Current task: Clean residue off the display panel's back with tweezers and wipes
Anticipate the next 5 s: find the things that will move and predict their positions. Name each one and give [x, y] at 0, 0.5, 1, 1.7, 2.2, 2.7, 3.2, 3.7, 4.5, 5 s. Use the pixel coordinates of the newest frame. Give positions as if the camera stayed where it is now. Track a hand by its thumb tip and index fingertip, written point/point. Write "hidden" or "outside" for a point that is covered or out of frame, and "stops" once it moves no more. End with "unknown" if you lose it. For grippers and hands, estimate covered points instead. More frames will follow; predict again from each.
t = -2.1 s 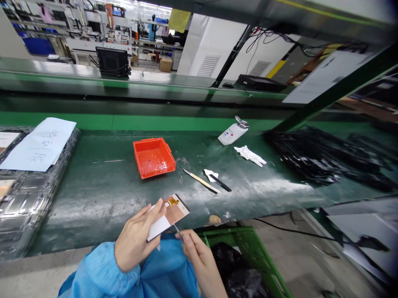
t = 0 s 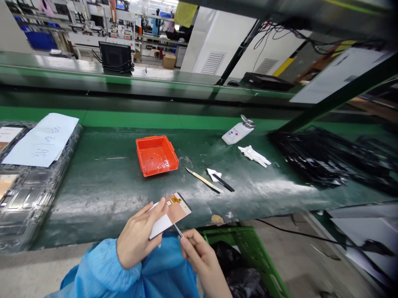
display panel with white and copper back: [170, 215] [169, 215] [170, 215] [170, 214] [165, 205] [162, 208] stops
metal tweezers: [180, 233] [179, 233] [178, 234] [175, 243] [188, 224] [175, 175] [153, 144] [155, 145] [65, 119] [124, 160]
bamboo-handled brush: [203, 180] [203, 180] [203, 180] [203, 180] [203, 180] [203, 180] [192, 159] [173, 154] [178, 157] [184, 148]
left hand: [157, 228]/[164, 200] [157, 228]/[164, 200] [157, 228]/[165, 200] [158, 228]/[165, 200] [171, 228]/[171, 201] [171, 185]/[178, 182] [156, 146]/[158, 147] [156, 146]/[160, 147] [84, 119]/[86, 117] [130, 161]/[130, 156]
right hand: [182, 234]/[182, 243] [181, 236]/[176, 241] [182, 234]/[177, 242] [180, 234]/[174, 248] [188, 230]/[185, 224] [219, 181]/[214, 174] [195, 160]/[187, 159] [175, 154]/[168, 155] [177, 153]/[175, 157] [180, 150]/[177, 146]

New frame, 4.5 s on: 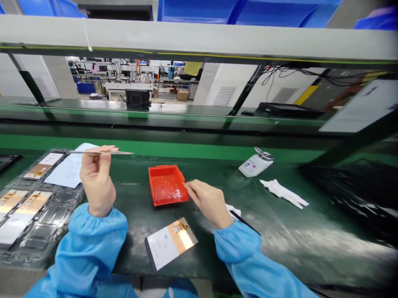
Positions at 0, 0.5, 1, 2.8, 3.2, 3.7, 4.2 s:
display panel with white and copper back: [171, 243] [171, 243] [171, 243] [156, 213] [159, 198] [161, 199] [174, 209]
metal tweezers: [101, 152] [137, 185] [192, 292] [174, 208] [176, 199] [179, 203] [194, 217]
bamboo-handled brush: [188, 186] [194, 178] [208, 207] stops
left hand: [113, 152]/[114, 151] [142, 186]/[142, 182] outside [132, 199]/[134, 183] [140, 192]/[147, 188] [148, 196]/[151, 189] [163, 198]/[164, 200]
right hand: [187, 182]/[186, 186] [191, 179]/[188, 175] [193, 288]/[181, 294] [156, 205]/[157, 199] [162, 194]/[164, 191] [164, 195]/[168, 188] [178, 205]/[184, 200]

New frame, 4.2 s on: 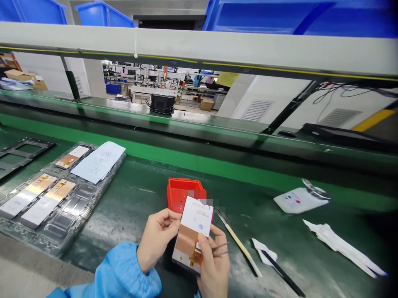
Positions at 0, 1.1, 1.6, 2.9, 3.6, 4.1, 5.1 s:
display panel with white and copper back: [193, 233] [205, 240] stops
metal tweezers: [219, 250] [234, 264] [235, 264] [233, 266] [233, 266] [234, 265] [237, 263]
left hand: [185, 219]/[184, 221] [195, 226]/[196, 226] [196, 230]/[197, 226] [197, 223]/[195, 225] [195, 224]/[194, 223] [193, 227]/[196, 222] [193, 234]/[199, 224]
right hand: [201, 230]/[206, 225] [213, 239]/[217, 234] stops

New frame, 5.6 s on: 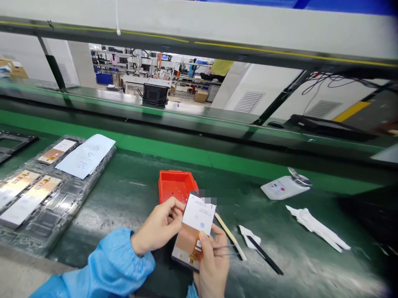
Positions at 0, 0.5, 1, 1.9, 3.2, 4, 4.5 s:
display panel with white and copper back: [195, 230] [195, 230] [196, 207] [194, 200] stops
metal tweezers: [223, 250] [224, 250] [224, 219] [220, 211] stops
left hand: [183, 219]/[186, 215] [184, 216]/[187, 215] [189, 196]/[188, 195] [188, 187]/[186, 187] [187, 185]/[182, 190] [179, 185]/[178, 190] [180, 184]/[183, 184]
right hand: [202, 228]/[207, 222] [202, 228]/[208, 223] [203, 205]/[208, 200] [201, 198]/[205, 194] stops

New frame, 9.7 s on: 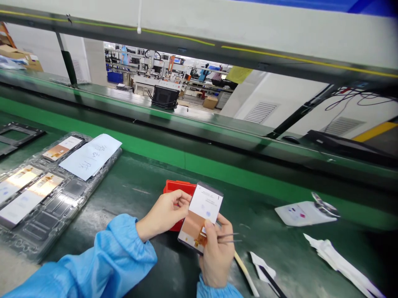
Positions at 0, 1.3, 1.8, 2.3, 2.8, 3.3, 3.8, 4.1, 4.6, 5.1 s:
left hand: [191, 204]/[192, 205] [193, 198]/[190, 203] [190, 201]/[186, 203] [188, 202]/[187, 203] [180, 203]/[182, 206] [180, 197]/[179, 205] [191, 203]/[191, 204] stops

